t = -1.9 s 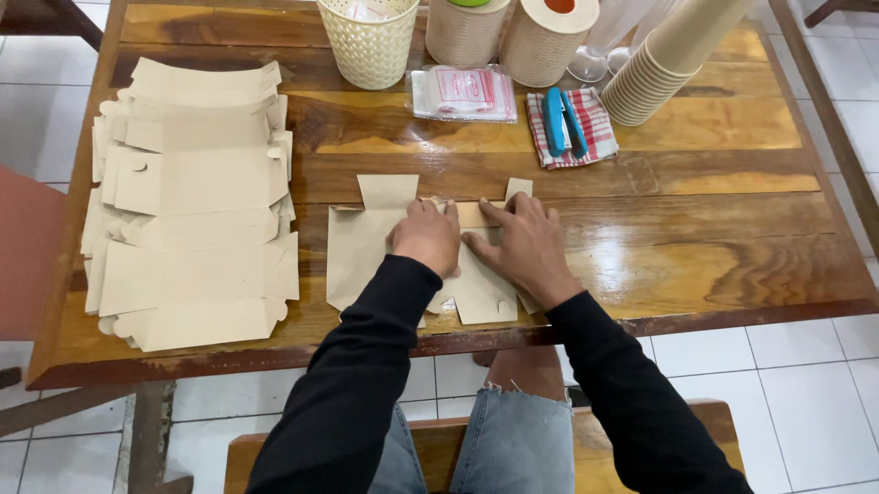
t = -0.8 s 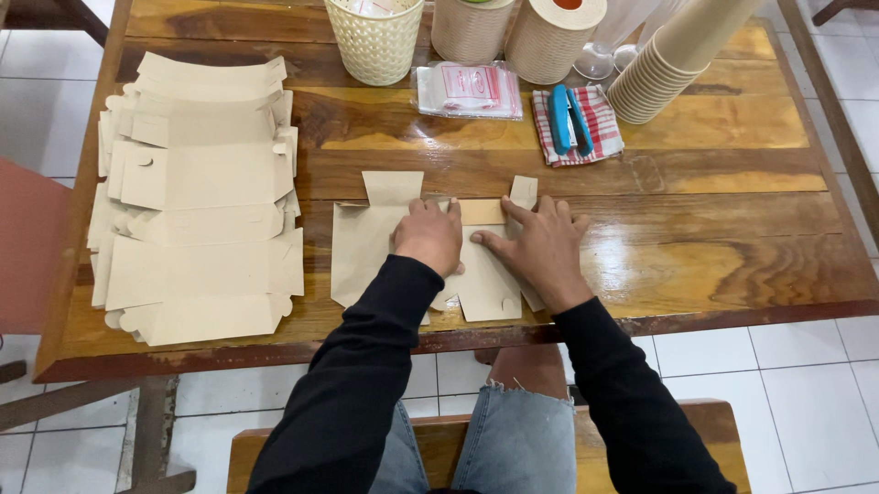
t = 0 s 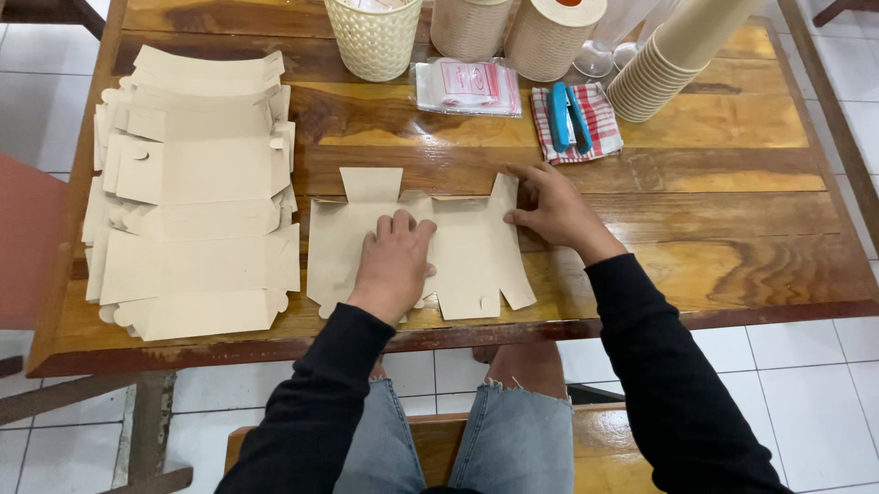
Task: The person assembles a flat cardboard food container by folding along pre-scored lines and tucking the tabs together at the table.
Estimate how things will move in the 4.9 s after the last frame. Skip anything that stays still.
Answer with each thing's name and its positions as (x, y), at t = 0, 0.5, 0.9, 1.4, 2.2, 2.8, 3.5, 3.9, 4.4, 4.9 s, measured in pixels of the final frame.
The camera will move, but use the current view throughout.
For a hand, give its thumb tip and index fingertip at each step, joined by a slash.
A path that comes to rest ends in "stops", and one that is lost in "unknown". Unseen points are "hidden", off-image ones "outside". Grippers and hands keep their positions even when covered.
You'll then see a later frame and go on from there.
tan cardboard food container blank: (418, 252) (416, 254) (415, 255) (415, 254) (417, 256) (415, 257) (499, 252) (499, 245) stops
left hand: (429, 270)/(429, 234) (479, 277)/(466, 220) (482, 279)/(489, 210) (487, 248)/(490, 214) (485, 280)/(486, 215) (430, 275)/(420, 239) (502, 323)/(484, 326) (403, 230)/(375, 181) (406, 231)/(396, 180) (405, 233)/(407, 216)
right hand: (509, 220)/(508, 167) (508, 221)/(509, 192) (503, 220)/(504, 216) (503, 219)/(508, 208) (501, 218)/(506, 207) (467, 298)/(474, 270) (455, 250)/(458, 200) (500, 261)/(437, 238) (425, 229)/(419, 179) (425, 229)/(417, 210)

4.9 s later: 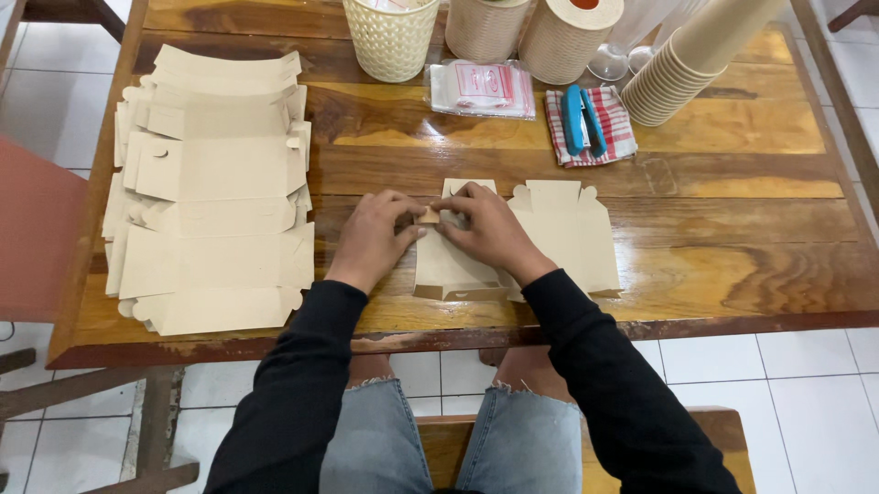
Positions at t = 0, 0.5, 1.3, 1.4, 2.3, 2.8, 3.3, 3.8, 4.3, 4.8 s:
tan cardboard food container blank: (515, 246) (515, 246) (514, 245) (514, 245) (504, 243) (494, 245) stops
left hand: (421, 232)/(424, 215) (423, 232)/(421, 230) (426, 230)/(419, 227) (425, 230)/(419, 227) (409, 236)/(402, 228) (423, 250)/(424, 238) (426, 249)/(432, 221) stops
right hand: (441, 229)/(433, 209) (434, 219)/(432, 213) (436, 224)/(439, 212) (438, 224)/(437, 208) (466, 221)/(463, 170) (456, 224)/(456, 182) (458, 237)/(459, 227) (458, 233)/(442, 212) (477, 217)/(477, 217) (500, 226)/(481, 215)

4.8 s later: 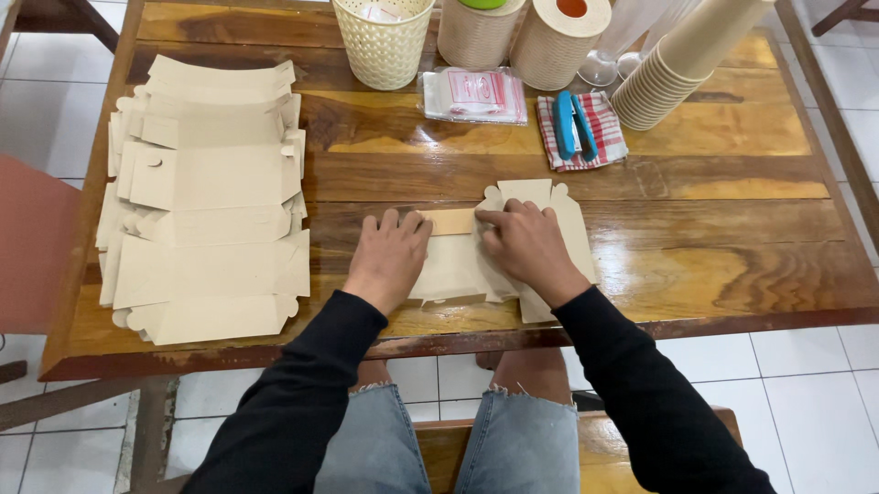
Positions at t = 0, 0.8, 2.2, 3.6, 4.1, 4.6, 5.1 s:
tan cardboard food container blank: (485, 251) (470, 257) (469, 258) (455, 255) stops
left hand: (421, 254)/(424, 231) (419, 281)/(428, 245) (438, 247)/(454, 219) (425, 296)/(417, 248) (433, 278)/(454, 243) (449, 265)/(473, 224) (446, 262)/(471, 225)
right hand: (493, 230)/(475, 220) (464, 238)/(473, 187) (476, 240)/(478, 225) (496, 241)/(486, 181) (497, 266)/(492, 244) (498, 247)/(491, 226) (501, 247)/(498, 214)

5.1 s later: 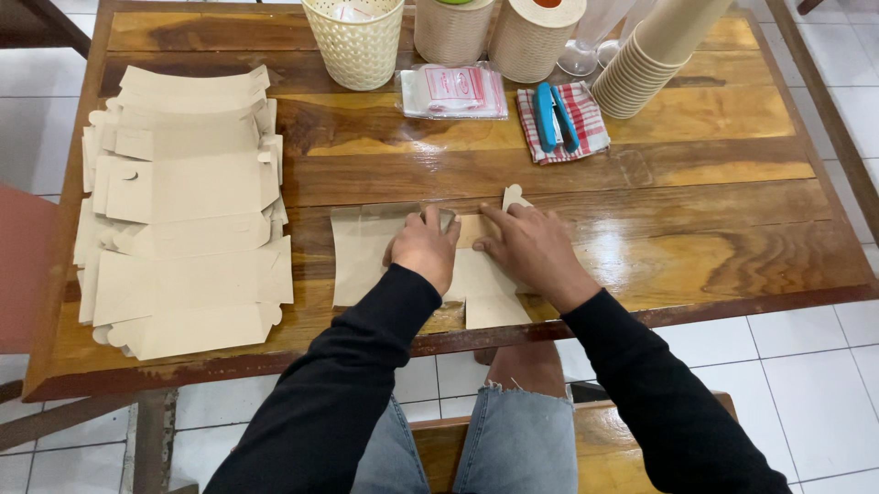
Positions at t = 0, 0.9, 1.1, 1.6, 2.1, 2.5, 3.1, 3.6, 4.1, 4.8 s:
tan cardboard food container blank: (438, 259) (417, 255) (416, 254) (415, 255) (416, 255) (416, 255) (416, 256) (416, 254) (418, 256) (439, 269)
left hand: (430, 262)/(454, 222) (391, 265)/(416, 230) (392, 261)/(417, 229) (389, 284)/(413, 232) (383, 273)/(414, 233) (380, 271)/(412, 235) (382, 273)/(413, 236) (384, 279)/(412, 236) (377, 288)/(409, 245) (364, 292)/(321, 240)
right hand: (484, 243)/(480, 210) (501, 253)/(500, 173) (500, 243)/(488, 174) (502, 247)/(500, 226) (499, 229)/(492, 220) (499, 228)/(499, 220) (497, 231)/(491, 221) (496, 233)/(507, 213) (512, 203)/(518, 204) (540, 255)/(545, 249)

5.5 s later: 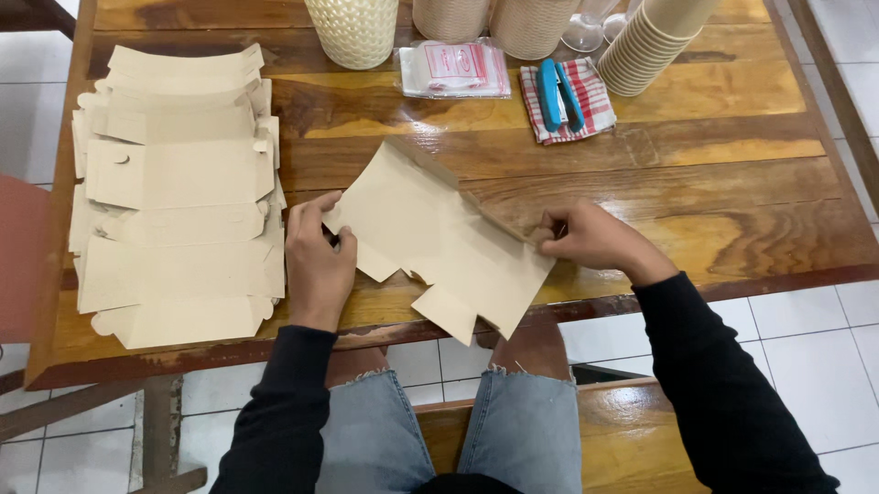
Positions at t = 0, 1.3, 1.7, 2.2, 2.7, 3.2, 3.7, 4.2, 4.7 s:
tan cardboard food container blank: (442, 244) (455, 266) (447, 277) stops
left hand: (339, 234)/(335, 196) (368, 249)/(371, 223) (367, 233)/(341, 196) (379, 221)/(333, 178) (371, 217)/(334, 177) (372, 211)/(332, 179) (380, 213)/(334, 180) (379, 211)/(335, 181) (391, 212)/(333, 179)
right hand: (545, 251)/(549, 245) (441, 198)/(441, 143) (473, 188)/(469, 167) (384, 195)/(369, 157) (400, 203)/(384, 186) (402, 204)/(405, 207) (384, 203)/(396, 205) (402, 207)/(401, 191) (401, 212)/(398, 202)

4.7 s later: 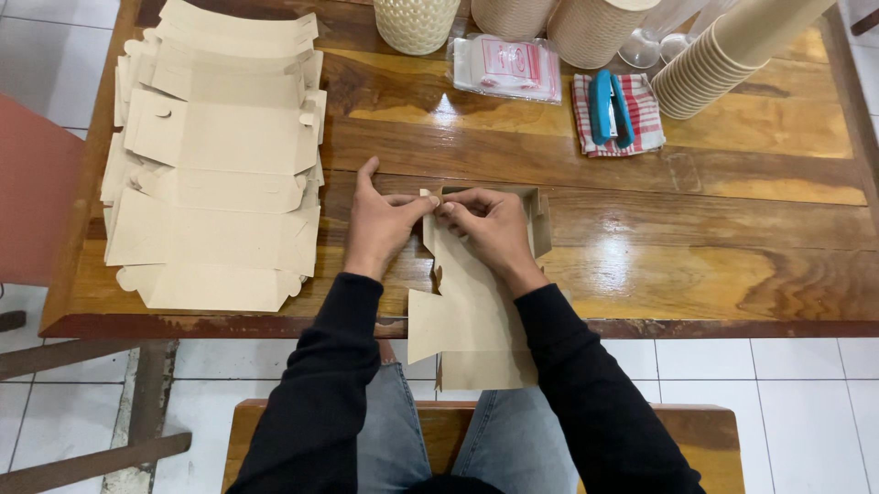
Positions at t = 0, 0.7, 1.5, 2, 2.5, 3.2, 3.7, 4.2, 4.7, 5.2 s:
left hand: (434, 204)/(377, 162) (430, 203)/(380, 166) (440, 193)/(425, 185) (440, 192)/(437, 185) (448, 198)/(436, 186) (438, 212)/(431, 154) (434, 208)/(433, 156) (467, 197)/(451, 156) (541, 196)/(525, 197) (534, 206)/(535, 199)
right hand: (446, 206)/(442, 195) (443, 199)/(444, 189) (444, 202)/(442, 204) (440, 202)/(441, 200) (439, 205)/(441, 198) (470, 208)/(457, 201) (472, 206)/(457, 202) (557, 203)/(563, 189) (544, 205)/(550, 191) (547, 201)/(559, 183)

